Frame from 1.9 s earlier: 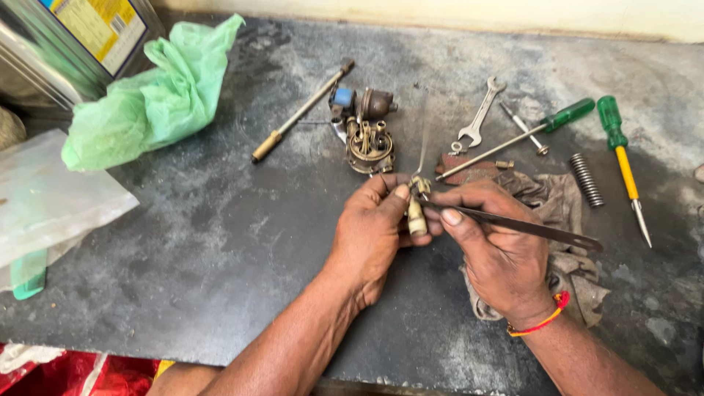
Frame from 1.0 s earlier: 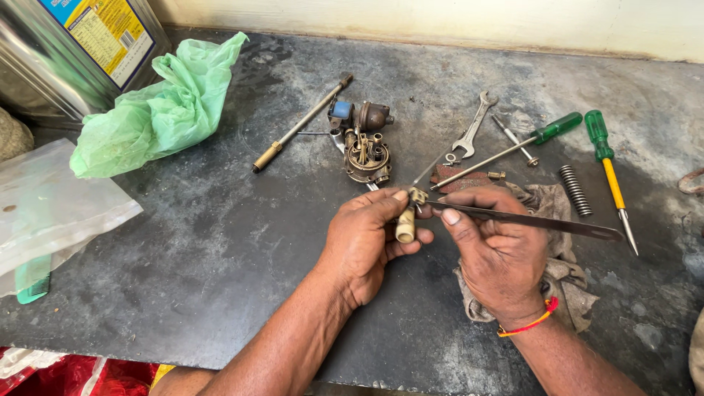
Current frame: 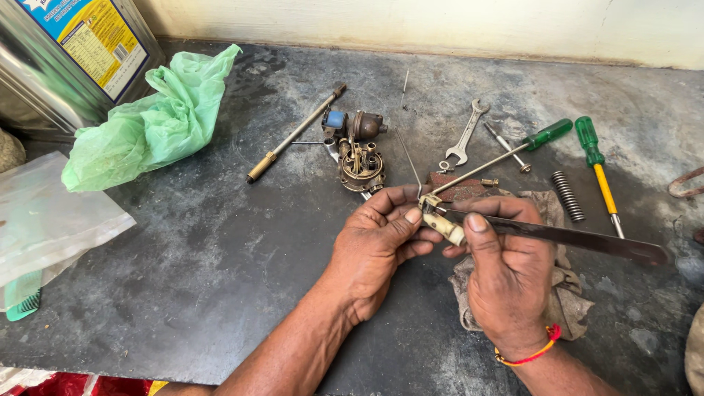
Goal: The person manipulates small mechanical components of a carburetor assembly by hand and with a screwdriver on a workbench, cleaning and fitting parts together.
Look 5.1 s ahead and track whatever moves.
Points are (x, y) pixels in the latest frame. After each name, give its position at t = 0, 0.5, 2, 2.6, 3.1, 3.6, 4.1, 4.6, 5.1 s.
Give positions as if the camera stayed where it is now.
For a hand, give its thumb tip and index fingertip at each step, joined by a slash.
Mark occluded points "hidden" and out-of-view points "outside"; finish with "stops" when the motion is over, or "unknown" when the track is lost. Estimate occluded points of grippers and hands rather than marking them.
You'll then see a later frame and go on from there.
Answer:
cream plastic valve with bent wire arm: (439, 221) (435, 226) (430, 230) (416, 238) (421, 241) (421, 243) (424, 244) (425, 240) (422, 247)
flat hacksaw blade: (556, 235) (554, 213) (483, 316) (491, 260) (520, 208) (505, 202) (507, 198) (509, 192) (500, 197)
left hand: (421, 209)/(430, 193) (405, 190)/(414, 204) (399, 197)/(414, 203) (401, 195)/(411, 200) (401, 199)/(411, 199) (402, 202)/(409, 202) stops
right hand: (474, 219)/(474, 208) (470, 210)/(474, 197) (432, 261)/(451, 245) (455, 241)/(464, 228) (448, 223)/(458, 205) (433, 223)/(446, 205) (433, 223)/(440, 205) (439, 217)/(446, 201) (431, 223)/(438, 201)

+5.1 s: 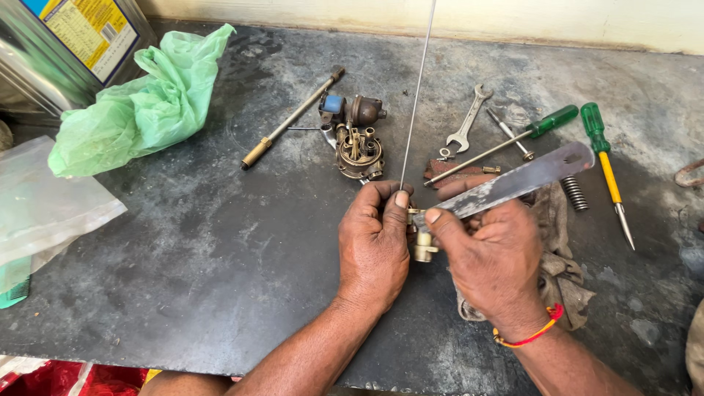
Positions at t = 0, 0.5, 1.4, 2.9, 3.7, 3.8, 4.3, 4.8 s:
cream plastic valve with bent wire arm: (422, 236) (428, 229) (414, 234) (411, 256) (414, 230) (414, 229) (421, 214) (408, 217)
flat hacksaw blade: (505, 186) (515, 180) (549, 187) (504, 263) (504, 266) (503, 268) (526, 238) (511, 256)
left hand: (404, 193)/(409, 195) (404, 191)/(409, 193) (396, 187)/(406, 189) (413, 208)/(422, 207) (400, 190)/(432, 197) (401, 195)/(432, 198) (409, 203)/(436, 197) (404, 204)/(434, 197)
right hand: (432, 212)/(440, 190) (439, 205)/(444, 187) (466, 207)/(467, 189) (422, 254)/(421, 239) (432, 229)/(441, 220) (433, 229)/(441, 220) (456, 217)/(458, 204) (443, 224)/(447, 210)

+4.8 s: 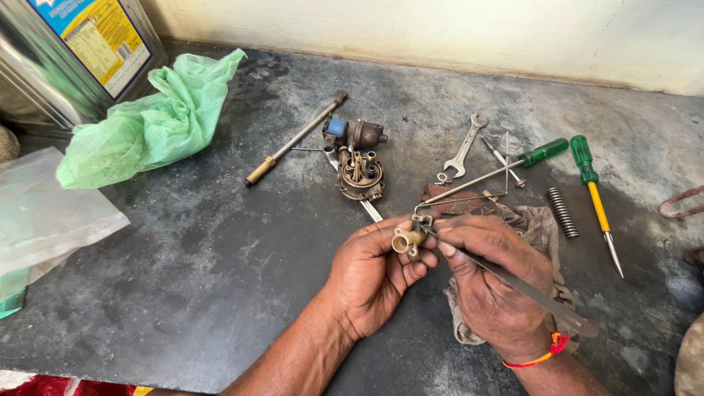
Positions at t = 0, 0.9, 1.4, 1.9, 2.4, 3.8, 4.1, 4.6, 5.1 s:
cream plastic valve with bent wire arm: (408, 236) (410, 238) (421, 243) (446, 255) (442, 253) (444, 249) stops
flat hacksaw blade: (508, 277) (539, 257) (552, 251) (557, 294) (561, 268) (528, 254) stops
left hand: (404, 224)/(433, 218) (410, 230)/(439, 218) (410, 226)/(438, 220) (420, 227)/(440, 213) stops
right hand: (443, 245)/(447, 231) (459, 239)/(463, 228) (474, 238)/(475, 226) (503, 263)/(517, 254) (469, 251)/(478, 228) (464, 239)/(465, 224) (465, 240)/(465, 223) (465, 237)/(465, 220) (462, 241)/(464, 228)

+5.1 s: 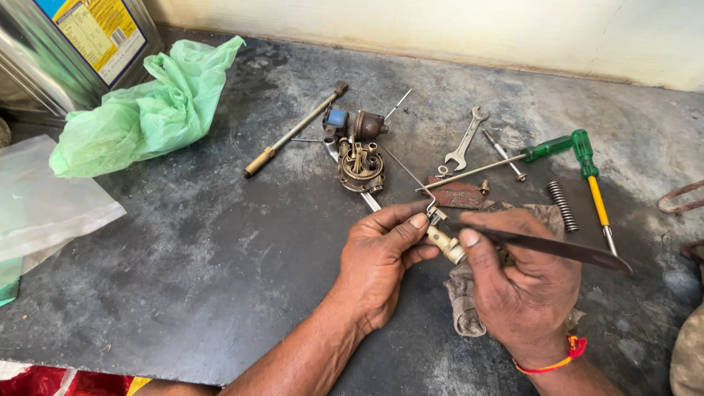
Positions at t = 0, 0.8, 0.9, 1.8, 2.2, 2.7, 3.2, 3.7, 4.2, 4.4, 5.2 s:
cream plastic valve with bent wire arm: (443, 239) (453, 244) (452, 243) (453, 245) (448, 247) (439, 244) (434, 238) (431, 234) (425, 219) (422, 212) (428, 211)
flat hacksaw blade: (537, 243) (547, 204) (542, 202) (558, 192) (543, 198) (557, 186) (546, 207) (538, 183) (491, 185) (464, 170) (464, 170)
dirty grey-brown rag: (464, 295) (464, 295) (464, 295) (464, 295) (464, 295) (464, 295) (464, 295) (464, 295) (464, 295) (464, 295) (528, 293)
left hand: (421, 218)/(433, 209) (436, 230)/(445, 210) (437, 230)/(446, 210) (440, 229)/(448, 213) (434, 225)/(446, 210) (430, 219)/(444, 211) (420, 214)/(440, 211) (415, 215)/(434, 209) (409, 203)/(428, 193) (404, 196)/(421, 188) (409, 196)/(429, 184)
right hand: (467, 233)/(468, 220) (480, 221)/(480, 198) (474, 223)/(477, 199) (489, 219)/(498, 196) (477, 224)/(486, 200) (500, 217)/(501, 197) (479, 238)/(483, 215) (494, 215)/(497, 185) (499, 199)/(514, 167) (547, 197)/(544, 189) (506, 235)/(509, 214)

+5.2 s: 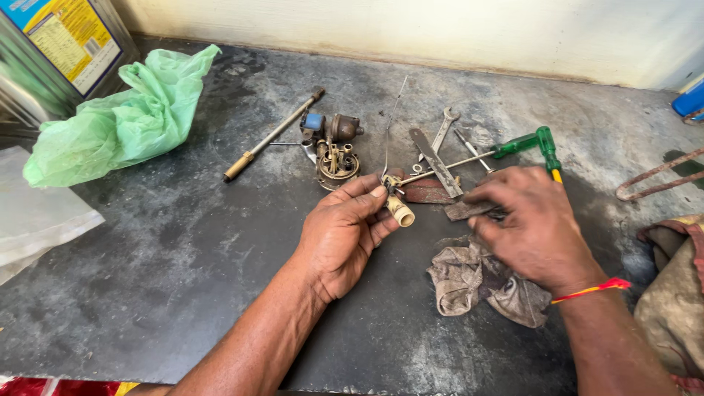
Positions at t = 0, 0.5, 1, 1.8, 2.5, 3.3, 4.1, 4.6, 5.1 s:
cream plastic valve with bent wire arm: (397, 205) (398, 207) (398, 197) (390, 193) (382, 192) (376, 193) (375, 197) (385, 199) (386, 196)
dirty grey-brown rag: (482, 270) (442, 274) (444, 276) (454, 268) stops
green-handled screwdriver with yellow shaft: (557, 176) (557, 176) (557, 176) (555, 177) (533, 240) (454, 274) (458, 283) (471, 277) (459, 278)
left hand: (379, 190)/(397, 178) (379, 193)/(398, 185) (404, 207)/(395, 174) (402, 208)/(402, 176) (391, 204)/(395, 177) (375, 192)/(386, 175) (386, 211)/(377, 173) (382, 205)/(385, 175) (384, 203)/(384, 168)
right hand: (473, 224)/(475, 204) (436, 215)/(443, 209) (416, 210)/(426, 207) (549, 185)/(567, 184) (520, 232)/(554, 224) (449, 269)/(463, 270) (529, 359)/(569, 310) (526, 332)/(528, 312) (488, 305)/(492, 304)

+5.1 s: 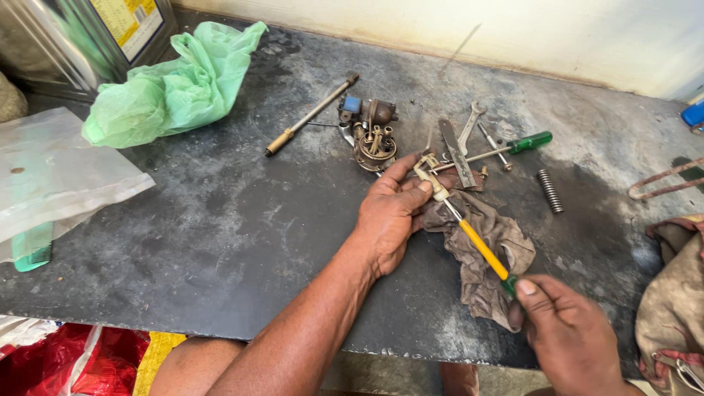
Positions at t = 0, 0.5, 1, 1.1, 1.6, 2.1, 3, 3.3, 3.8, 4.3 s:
cream plastic valve with bent wire arm: (429, 178) (417, 156) (409, 147) (406, 145) (410, 146) (413, 148) (417, 151) (420, 154) (426, 160) (447, 173)
dirty grey-brown rag: (480, 251) (471, 250) (460, 241) (459, 240) (461, 239) (463, 243) (463, 242) (457, 247) (459, 245) (465, 262)
green-handled screwdriver with yellow shaft: (492, 257) (482, 227) (475, 212) (478, 207) (484, 210) (482, 211) (487, 219) (484, 228) (498, 226) (577, 283)
left hand: (429, 184)/(427, 152) (418, 163)/(416, 129) (410, 153)/(407, 120) (406, 152)/(399, 120) (408, 154)/(407, 121) (414, 155)/(410, 121) (418, 156)/(417, 124) (419, 161)/(421, 129) (424, 166)/(425, 136) (444, 176)/(445, 146)
right hand: (514, 284)/(516, 284) (502, 244)/(501, 243) (488, 228)/(487, 214) (489, 240)/(498, 217) (501, 238)/(510, 220) (492, 240)/(499, 220) (494, 248)/(505, 217) (505, 245)/(501, 214) (460, 238)/(498, 176) (473, 217)/(480, 187)

